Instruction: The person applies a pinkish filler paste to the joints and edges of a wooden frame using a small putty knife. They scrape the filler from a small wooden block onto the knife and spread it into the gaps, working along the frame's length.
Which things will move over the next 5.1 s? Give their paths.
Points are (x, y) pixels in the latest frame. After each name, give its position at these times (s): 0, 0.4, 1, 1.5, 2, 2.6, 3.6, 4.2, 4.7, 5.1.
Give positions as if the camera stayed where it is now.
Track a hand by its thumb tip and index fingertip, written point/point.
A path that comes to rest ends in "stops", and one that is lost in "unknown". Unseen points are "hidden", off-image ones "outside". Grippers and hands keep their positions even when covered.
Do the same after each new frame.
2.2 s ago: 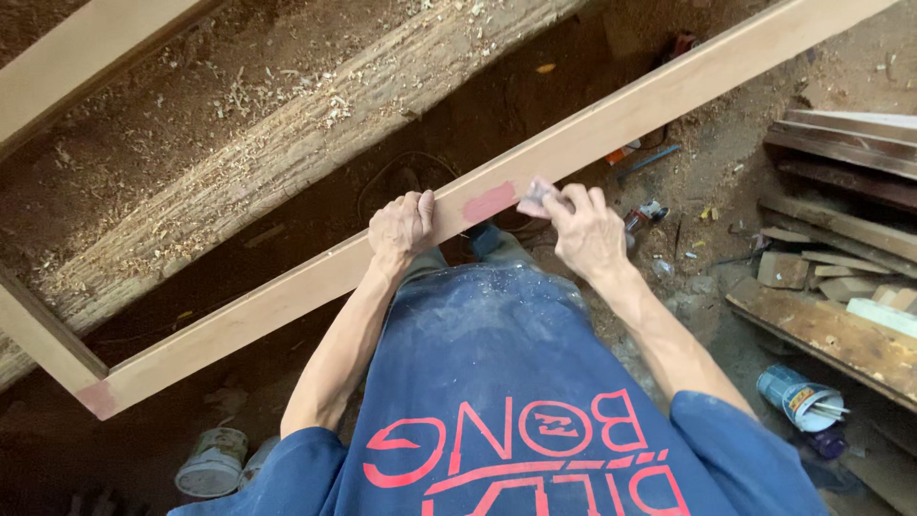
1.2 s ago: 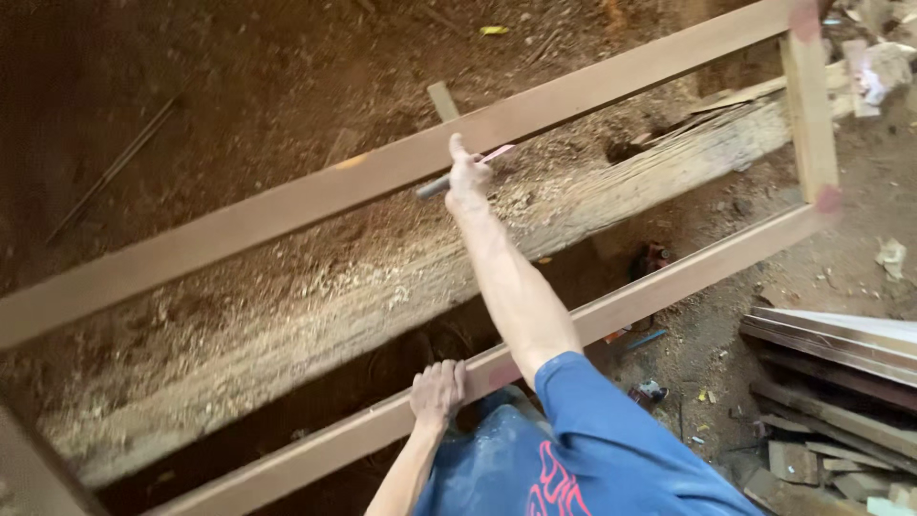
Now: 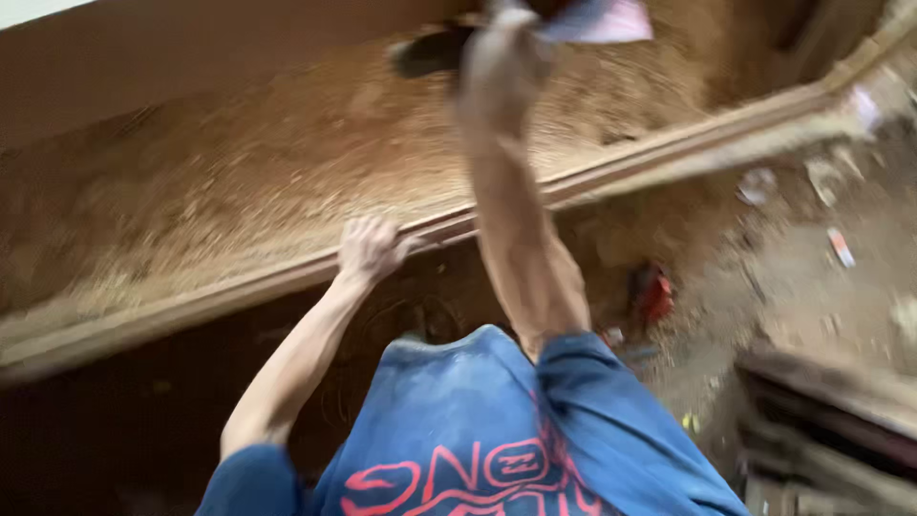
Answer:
long rectangular wooden frame: (444, 226) (427, 234) (373, 265) (367, 259) (369, 256) (404, 244) (316, 258) outside (443, 165) (422, 234)
small putty knife: (523, 32) (565, 110) (545, 115) (507, 145) (450, 83) (452, 108) outside (553, 24) (458, 192) (397, 278)
left hand: (420, 242)/(395, 228) (412, 243)/(388, 217) (166, 137)/(209, 151) (77, 176)/(125, 151) (148, 213)/(172, 184) (366, 245)/(349, 299) (154, 254)/(186, 234) outside (97, 84)/outside (250, 81)/(142, 40)
right hand: (510, 24)/(497, 27) (548, 82)/(556, 63) (549, 79)/(528, 60) (476, 109)/(499, 100) (418, 82)/(451, 60) (424, 92)/(452, 89) outside outside (466, 160)/(456, 158) (410, 240)/(398, 237)

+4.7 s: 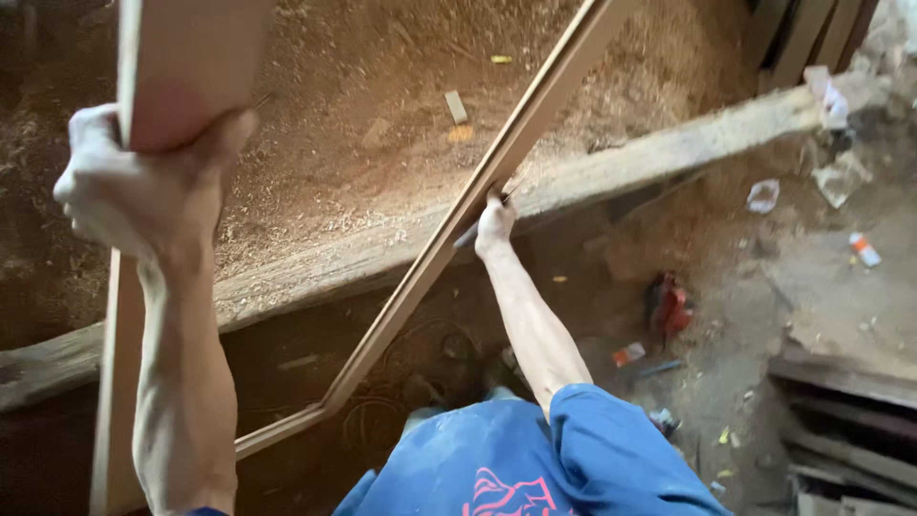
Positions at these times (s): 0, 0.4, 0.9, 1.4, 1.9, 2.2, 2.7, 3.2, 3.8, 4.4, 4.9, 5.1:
long rectangular wooden frame: (480, 186) (462, 252) (459, 238) (411, 233) (434, 213) (414, 317) (445, 389) (465, 418) (492, 447) (434, 428) (468, 413) (462, 423)
small putty knife: (490, 215) (436, 298) (429, 282) (517, 201) (582, 212) (604, 293) (596, 359) (512, 300) (414, 248) (424, 223) (417, 215) (396, 232)
left hand: (224, 128)/(145, 122) (327, 121)/(248, 95) (371, 98)/(300, 49) (373, 135)/(309, 114) (404, 242)/(330, 230) (154, 386)/(125, 420) (289, 415)/(292, 426) (359, 418)/(335, 489) (375, 459)/outside (374, 416)/(351, 470) (374, 415)/(347, 487) (350, 440)/(328, 502)
right hand: (496, 185)/(487, 184) (447, 262)/(435, 259) (441, 246)/(428, 243) (531, 168)/(504, 161) (570, 167)/(563, 164) (575, 257)/(569, 238) (586, 341)/(591, 324) (493, 307)/(510, 306) (436, 267)/(419, 238) (446, 235)/(431, 214) (434, 224)/(420, 215) (420, 234)/(412, 220)

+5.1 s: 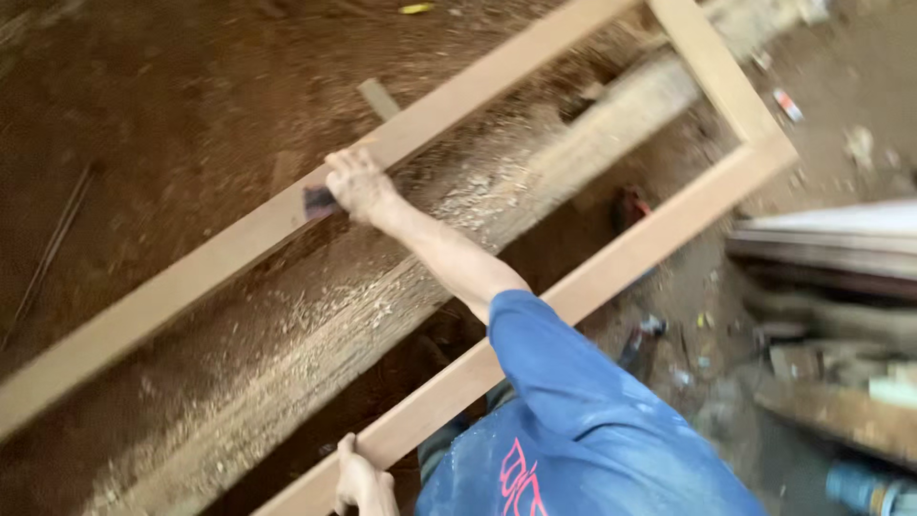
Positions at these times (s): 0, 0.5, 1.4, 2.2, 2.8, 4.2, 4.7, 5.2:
long rectangular wooden frame: (458, 384) (449, 344) (556, 281) stops
small putty knife: (324, 201) (500, 255) (802, 275) (824, 60) (870, 21) (791, 92) (805, 116) (795, 129)
small wooden block with pink filler: outside outside outside outside (799, 13) (768, 134) (755, 134) (756, 122)
left hand: (345, 442)/(342, 503) (317, 377)/(325, 381) (539, 241)/(540, 201) (783, 108)/(768, 110) (776, 101)/(756, 108) (768, 151)/(754, 147) (755, 159)/(729, 160) (756, 151)/(736, 150)
right hand: (356, 195)/(340, 180) (477, 259)/(498, 239) (784, 268)/(785, 269) (822, 40)/(815, 49) (839, 27)/outside (807, 88)/(797, 88) (819, 119)/(815, 109) (812, 137)/(805, 126)

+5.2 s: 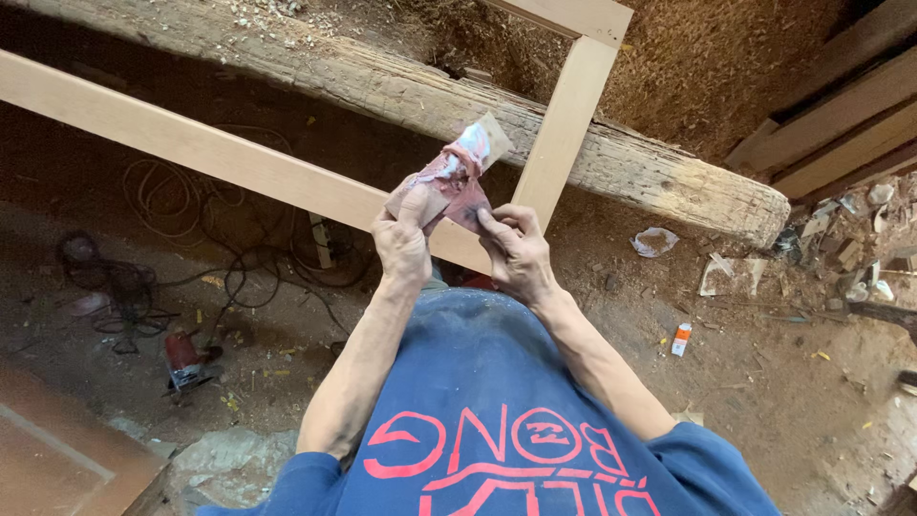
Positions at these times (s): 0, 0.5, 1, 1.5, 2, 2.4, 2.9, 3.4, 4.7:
small putty knife: (474, 212) (494, 190) (481, 190) (528, 219) (506, 240) (504, 226) (510, 225) (511, 235) (501, 216)
small wooden block with pink filler: (456, 168) (455, 165) (451, 157) (431, 135) (448, 161) (450, 165) stops
left hand: (418, 187)/(421, 176) (437, 200)/(430, 185) (420, 190)/(418, 178) (392, 163)/(391, 151) (410, 175)/(408, 164) (412, 176)/(412, 166) stops
right hand: (483, 238)/(478, 215) (492, 223)/(494, 188) (480, 226)/(481, 195) (521, 241)/(528, 220) (498, 255)/(505, 240) (492, 241)/(497, 234) (497, 243)/(500, 232) (497, 257)/(502, 246) (502, 247)/(499, 214)

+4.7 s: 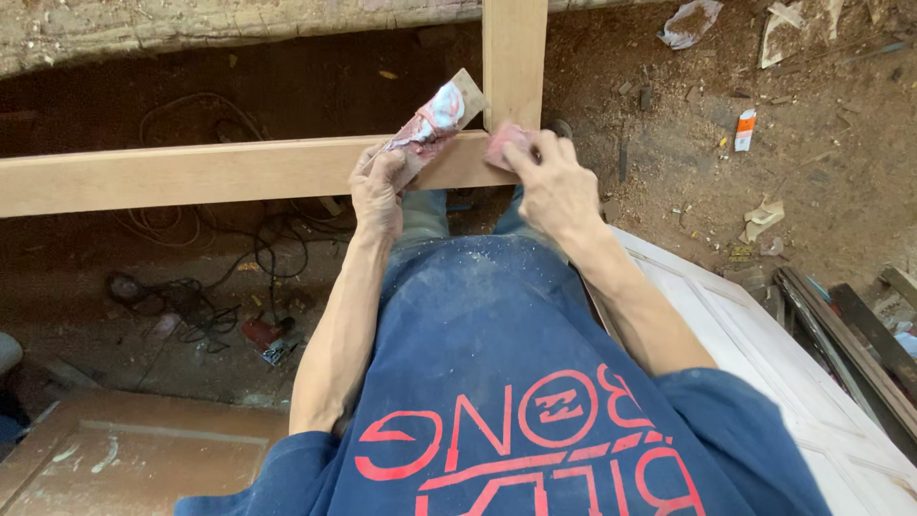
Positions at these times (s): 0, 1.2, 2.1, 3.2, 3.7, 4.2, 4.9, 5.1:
small putty knife: (513, 148) (519, 172) (503, 146) (516, 177) (516, 179) (520, 194) (519, 159) (543, 159)
small wooden block with pink filler: (434, 125) (427, 131) (434, 128) (420, 140) (424, 140) (421, 139) (427, 176) (426, 176)
left hand: (397, 153)/(395, 143) (390, 159)/(386, 150) (394, 156)/(390, 143) (383, 161)/(383, 148) (391, 158)/(396, 138) (381, 160)/(386, 146) (392, 202)/(397, 193) (391, 204)/(397, 197)
right hand: (529, 182)/(509, 147) (521, 196)/(519, 172) (522, 182)/(504, 147) (522, 207)/(518, 180) (520, 205)/(518, 179) (533, 215)/(526, 194) (538, 179)/(524, 163) (559, 184)/(549, 162)

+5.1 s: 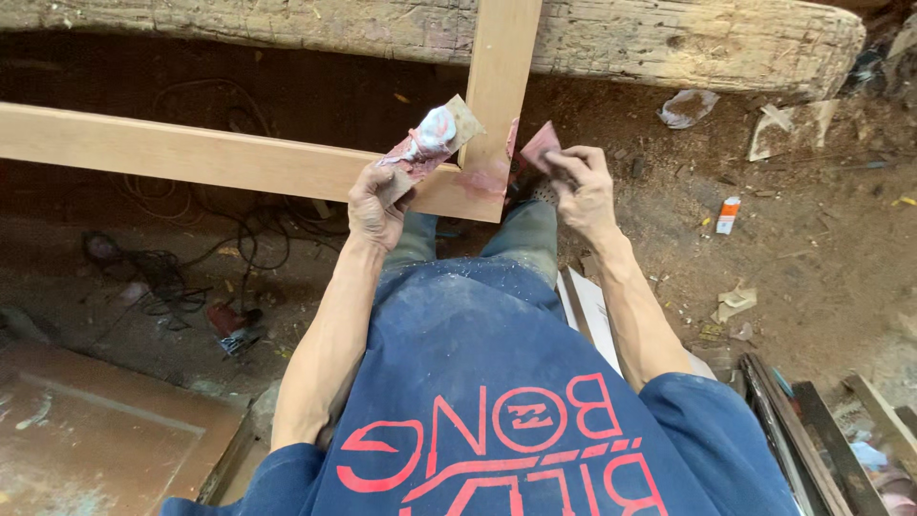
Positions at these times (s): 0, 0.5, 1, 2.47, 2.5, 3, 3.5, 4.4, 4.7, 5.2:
small putty knife: (546, 152) (522, 154) (524, 137) (464, 227) (470, 221) (471, 217) (482, 205) (449, 219) (486, 188) (472, 206)
small wooden block with pink filler: (427, 146) (414, 140) (424, 139) (396, 110) (395, 109) (393, 112) (386, 114) (394, 119) stops
left hand: (385, 166)/(393, 162) (373, 162)/(381, 154) (389, 163)/(385, 145) (353, 115)/(357, 95) (351, 115)/(355, 97) (348, 114)/(354, 98) (346, 117)/(352, 98) (350, 123)/(354, 106) stops
right hand: (557, 181)/(551, 155) (525, 157)/(521, 157) (529, 175)/(528, 141) (465, 230)/(461, 206) (472, 229)/(467, 202) (472, 235)/(466, 208) (480, 230)/(474, 199) (454, 208)/(455, 180) (482, 213)/(483, 183) (473, 235)/(469, 208)

